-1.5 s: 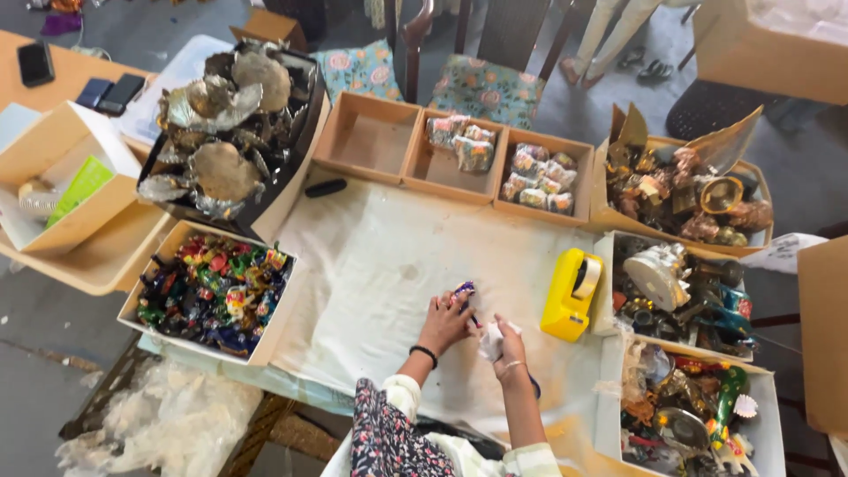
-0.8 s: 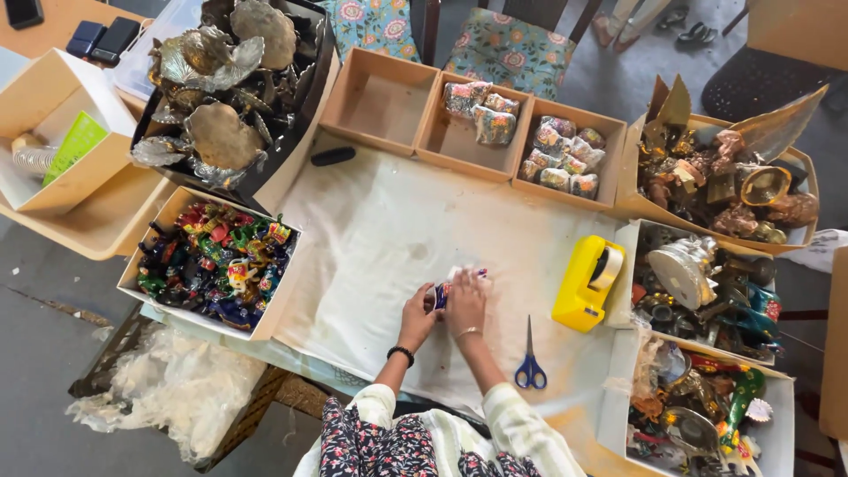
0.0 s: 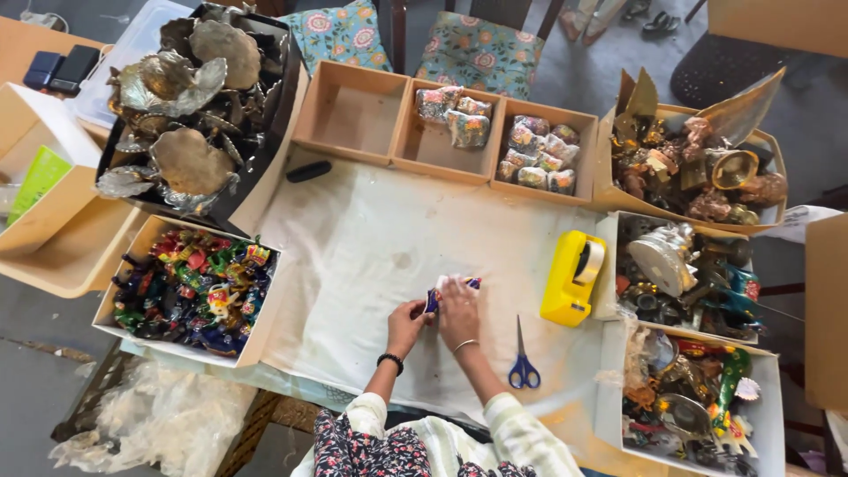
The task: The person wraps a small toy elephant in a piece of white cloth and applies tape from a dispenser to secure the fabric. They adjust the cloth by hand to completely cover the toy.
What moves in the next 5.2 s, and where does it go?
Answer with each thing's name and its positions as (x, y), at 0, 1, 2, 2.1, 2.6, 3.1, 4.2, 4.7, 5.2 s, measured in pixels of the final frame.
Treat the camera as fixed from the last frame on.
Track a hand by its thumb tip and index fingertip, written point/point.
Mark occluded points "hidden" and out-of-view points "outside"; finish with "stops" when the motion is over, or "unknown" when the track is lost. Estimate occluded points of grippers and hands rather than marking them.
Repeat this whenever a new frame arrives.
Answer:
purple painted toy animal: (436, 298) (441, 302) (441, 302) (441, 301) (444, 304) (428, 292) (429, 299) (433, 287) (460, 252)
small white cloth: (453, 284) (458, 285) (458, 289) (457, 287) (452, 291) (440, 276) (441, 285) (446, 274) (473, 240)
left hand: (432, 315)/(426, 303) (435, 319)/(431, 307) (436, 319)/(429, 289) (436, 317)/(428, 291) (434, 323)/(434, 314) (373, 317)/(360, 301) (346, 321)/(337, 311) outside outside
right hand: (443, 301)/(447, 279) (450, 318)/(456, 288) (448, 310)/(452, 291) (448, 309)/(452, 291) (459, 302)/(456, 290) (433, 303)/(431, 270) (424, 311)/(439, 280) (429, 295)/(447, 266) (453, 262)/(474, 237)

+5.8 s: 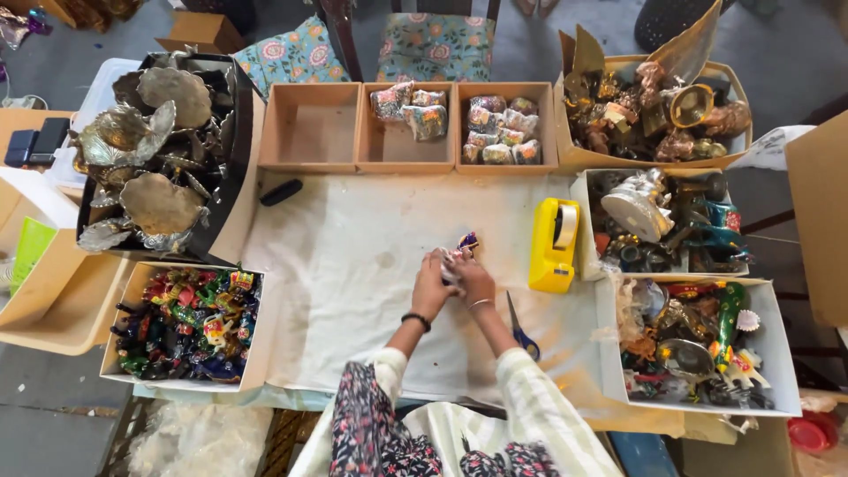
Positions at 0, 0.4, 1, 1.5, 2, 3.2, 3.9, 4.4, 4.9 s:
purple painted toy animal: (461, 252) (470, 252) (465, 269) (441, 274) (445, 275) (456, 259) (474, 272) (451, 269) (447, 280)
small white cloth: (448, 262) (454, 254) (469, 245) (478, 258) (479, 273) (471, 253) (487, 260) (473, 270) (468, 270)
left hand: (461, 284)/(442, 248) (453, 270)/(452, 268) (458, 274)/(459, 268) (466, 260)/(465, 263) (470, 268)/(467, 269) (460, 263)/(461, 274) (477, 284)/(475, 279) (447, 278)/(443, 278) (445, 279)/(451, 281)
right hand: (454, 275)/(448, 254) (471, 276)/(459, 252) (473, 262)/(467, 244) (481, 281)/(476, 257) (474, 299)/(474, 286) (479, 258)/(468, 253) (483, 270)/(461, 256) (463, 269)/(459, 268) (460, 264)/(437, 267)

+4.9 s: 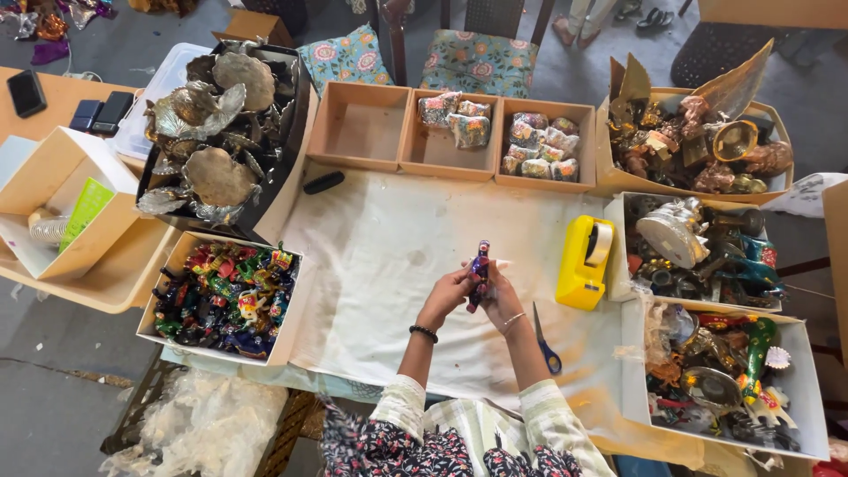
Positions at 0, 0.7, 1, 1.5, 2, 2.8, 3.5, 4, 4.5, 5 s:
purple painted toy animal: (478, 276) (470, 274) (448, 258) (474, 280) (480, 273) (429, 269) (423, 275) (458, 282) (446, 278) (467, 291)
small white cloth: (501, 268) (494, 274) (472, 268) (485, 272) (513, 266) (440, 285) (471, 281) (475, 282) (475, 271) (484, 281)
left hand: (476, 275)/(481, 278) (466, 276)/(468, 261) (450, 262)/(437, 255) (471, 278)/(477, 289) (481, 273)/(482, 273) (426, 263)/(444, 262) (408, 260)/(414, 259) (454, 261)/(457, 267) (442, 254)/(444, 263) (466, 261)/(462, 271)
right hand: (495, 261)/(471, 262) (475, 275)/(468, 279) (466, 275)/(460, 279) (478, 269)/(476, 265) (514, 258)/(503, 263) (447, 297)/(437, 274) (481, 284)/(479, 275) (480, 281)/(473, 269) (483, 279)/(481, 269) (485, 280)/(483, 284)

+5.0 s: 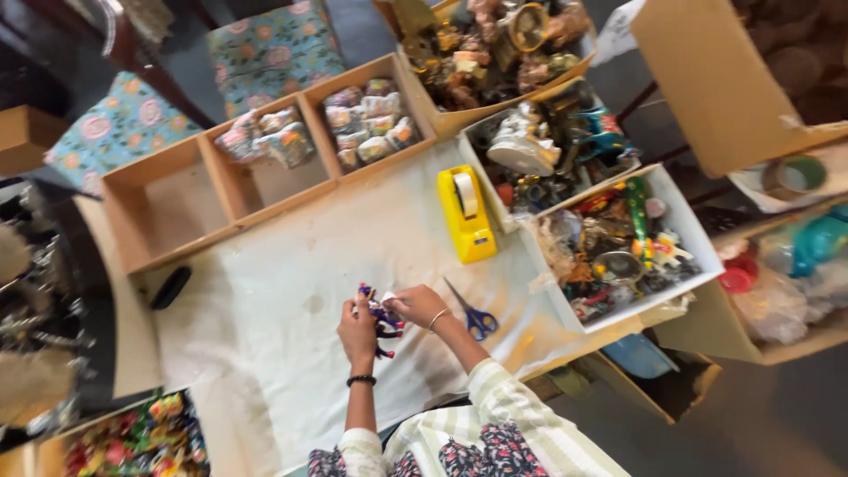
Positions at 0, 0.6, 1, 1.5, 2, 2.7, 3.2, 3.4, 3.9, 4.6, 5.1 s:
purple painted toy animal: (379, 321) (381, 314) (395, 306) (386, 308) (392, 306) (396, 314) (385, 290) hidden hidden hidden hidden
small white cloth: (390, 301) (546, 255) hidden hidden hidden (569, 280) (450, 281) (366, 274) hidden hidden hidden
left hand: (361, 295)/(365, 303) (382, 300)/(366, 294) (401, 306)/(386, 297) (393, 304)/(381, 298) (398, 304)/(383, 297) (402, 314)/(387, 306) (391, 305)/(380, 285) (385, 286)/(372, 270) (369, 274)/(368, 267) (367, 270)/(367, 263) (374, 273)/(371, 273)
right hand: (389, 301)/(391, 303) (545, 255)/(538, 229) (563, 265)/(555, 257) (568, 273)/(566, 272) (568, 276)/(554, 255) (564, 286)/(568, 255) (459, 287)/(450, 264) (396, 290)/(366, 271) (362, 258)/(352, 251) (376, 262)/(375, 261) (365, 255)/(365, 255)

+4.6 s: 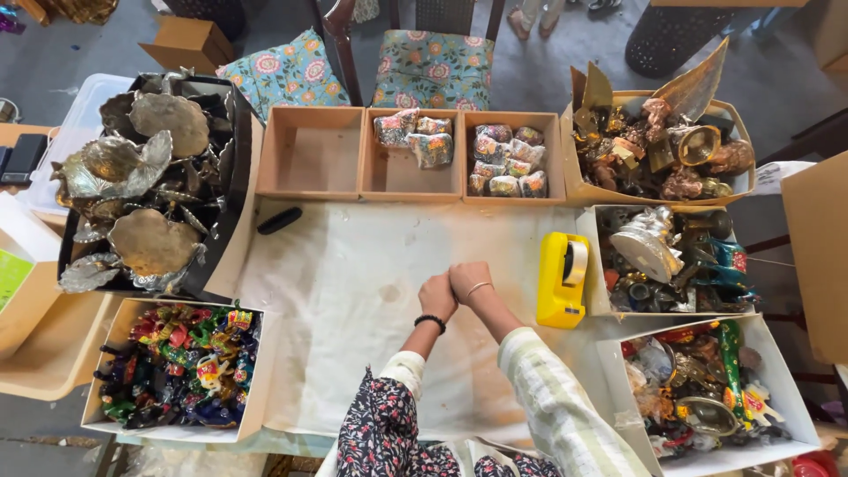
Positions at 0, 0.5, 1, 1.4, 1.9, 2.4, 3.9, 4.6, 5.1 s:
purple painted toy animal: hidden hidden (450, 294) (453, 288) hidden hidden (452, 286) (431, 272) (408, 346)
left hand: (449, 287)/(453, 281) (453, 292)/(451, 291) (465, 301)/(463, 299) (465, 295)/(468, 294) (454, 291)/(451, 285) (449, 284)/(447, 281) (441, 289)/(447, 288) (439, 284)/(426, 261) (389, 330)/(418, 322)
right hand: (461, 284)/(460, 281) (457, 273)/(457, 273) (480, 321)/(468, 294) (477, 298)/(476, 286) (458, 275)/(456, 268) (453, 276)/(456, 275) (456, 276)/(456, 271) (456, 312)/(481, 286) (461, 310)/(463, 304)

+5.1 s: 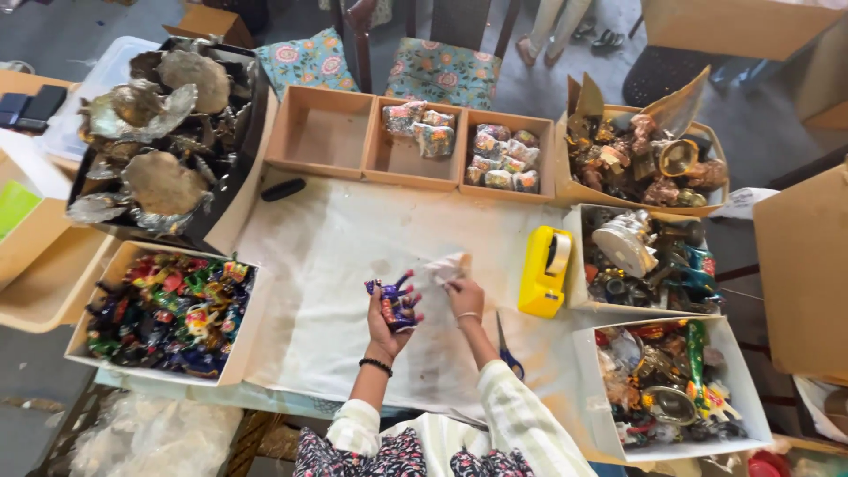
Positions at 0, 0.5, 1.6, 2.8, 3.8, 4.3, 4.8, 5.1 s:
purple painted toy animal: (395, 305) (416, 319) (436, 316) (422, 286) (413, 289) (407, 291) (416, 286) (408, 292)
small white cloth: (447, 269) (424, 311) (462, 330) (411, 287) (412, 275) (407, 286) (419, 292) (411, 280)
left hand: (379, 287)/(407, 284) (397, 294)/(424, 302) (440, 295)/(439, 310) (411, 308)/(412, 307) (405, 309)/(407, 308) stops
right hand: (447, 287)/(450, 283) (434, 302)/(422, 304) (458, 323)/(462, 320) (413, 287)/(415, 280) (414, 285)/(409, 277) (412, 287)/(412, 275) (404, 298)/(396, 284) (415, 289)/(411, 269)

